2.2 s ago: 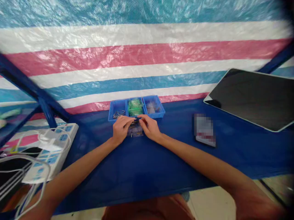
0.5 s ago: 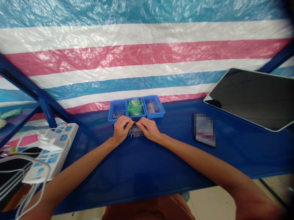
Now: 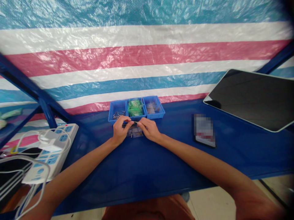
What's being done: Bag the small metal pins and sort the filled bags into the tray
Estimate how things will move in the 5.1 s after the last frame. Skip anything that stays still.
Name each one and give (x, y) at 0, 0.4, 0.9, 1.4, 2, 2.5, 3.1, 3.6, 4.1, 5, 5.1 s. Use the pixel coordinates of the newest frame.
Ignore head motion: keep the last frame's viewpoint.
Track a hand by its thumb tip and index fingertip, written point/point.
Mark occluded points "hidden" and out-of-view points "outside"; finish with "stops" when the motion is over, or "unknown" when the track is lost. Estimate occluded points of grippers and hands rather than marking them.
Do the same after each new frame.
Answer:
left hand: (133, 122)/(131, 121) (132, 122)/(131, 123) (132, 122)/(132, 124) (133, 123)/(133, 124) (133, 124)/(133, 124) (132, 123)/(133, 123) (130, 121)/(134, 119) (129, 121)/(132, 117) (134, 122)/(137, 118) (136, 124)/(137, 124) (135, 124)/(137, 124)
right hand: (139, 124)/(138, 128) (138, 124)/(136, 120) (139, 124)/(138, 128) (139, 124)/(137, 123) (138, 124)/(137, 126) (137, 124)/(135, 126) (138, 124)/(136, 126) (137, 125)/(136, 127) stops

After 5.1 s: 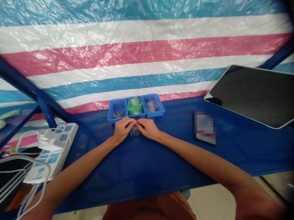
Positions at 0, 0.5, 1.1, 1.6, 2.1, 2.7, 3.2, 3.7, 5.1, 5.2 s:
left hand: (135, 123)/(136, 122) (134, 122)/(135, 122) (132, 121)/(134, 120) (133, 122)/(135, 121) (134, 122)/(136, 121) (124, 115)/(125, 111) (124, 115)/(126, 114) (125, 116)/(128, 116) (133, 120)/(135, 118) (133, 120)/(135, 118)
right hand: (137, 124)/(136, 127) (139, 122)/(136, 121) (137, 124)/(134, 124) (137, 125)/(133, 125) (139, 122)/(137, 119) (141, 120)/(137, 120) (132, 134)/(132, 130) (131, 140)/(131, 135) (141, 119)/(138, 118) (141, 118)/(139, 116)

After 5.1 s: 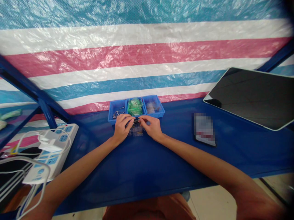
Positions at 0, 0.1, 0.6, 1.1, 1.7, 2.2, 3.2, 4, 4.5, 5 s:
left hand: (133, 121)/(135, 119) (134, 121)/(135, 119) (133, 120)/(133, 119) (131, 120)/(132, 121) (133, 121)/(133, 121) (132, 121)/(132, 122) (133, 122)/(133, 125) (133, 123)/(134, 125) (132, 122)/(134, 122) (132, 121)/(133, 122)

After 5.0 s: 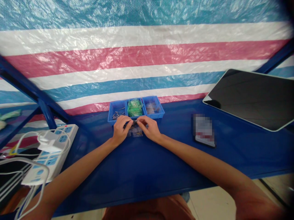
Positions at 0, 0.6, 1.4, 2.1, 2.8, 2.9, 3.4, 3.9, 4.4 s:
small clear plastic bag: hidden hidden hidden hidden hidden (149, 123) (146, 124) (136, 127) (138, 126)
left hand: (132, 122)/(133, 122) (133, 123)/(134, 122) (123, 116)/(123, 112) (128, 119)/(128, 112) (128, 121)/(131, 123) (128, 122)/(131, 123) (128, 122)/(131, 124) (129, 122)/(132, 123) (137, 126)/(138, 124)
right hand: (139, 123)/(137, 121) (139, 122)/(137, 122) (140, 122)/(136, 121) (137, 125)/(135, 125) (135, 131)/(134, 128) (133, 138)/(132, 132) (137, 138)/(133, 135) (138, 126)/(134, 126) (141, 122)/(138, 123)

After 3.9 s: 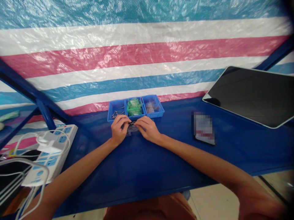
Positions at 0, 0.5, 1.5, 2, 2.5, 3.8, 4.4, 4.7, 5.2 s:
left hand: (128, 121)/(131, 122) (137, 125)/(137, 123) (133, 123)/(133, 123) (132, 123)/(133, 122) (132, 122)/(133, 121) stops

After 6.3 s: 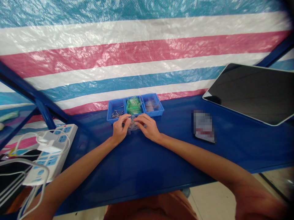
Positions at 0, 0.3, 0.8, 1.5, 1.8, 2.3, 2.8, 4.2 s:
left hand: (129, 120)/(130, 116) (131, 121)/(133, 120) (132, 122)/(134, 121) (132, 121)/(133, 118) stops
right hand: (137, 123)/(133, 121) (137, 122)/(135, 123) (136, 123)/(134, 121) (136, 122)/(135, 123) (136, 122)/(134, 122) (139, 120)/(133, 117) (139, 120)/(134, 115) (142, 119)/(137, 119)

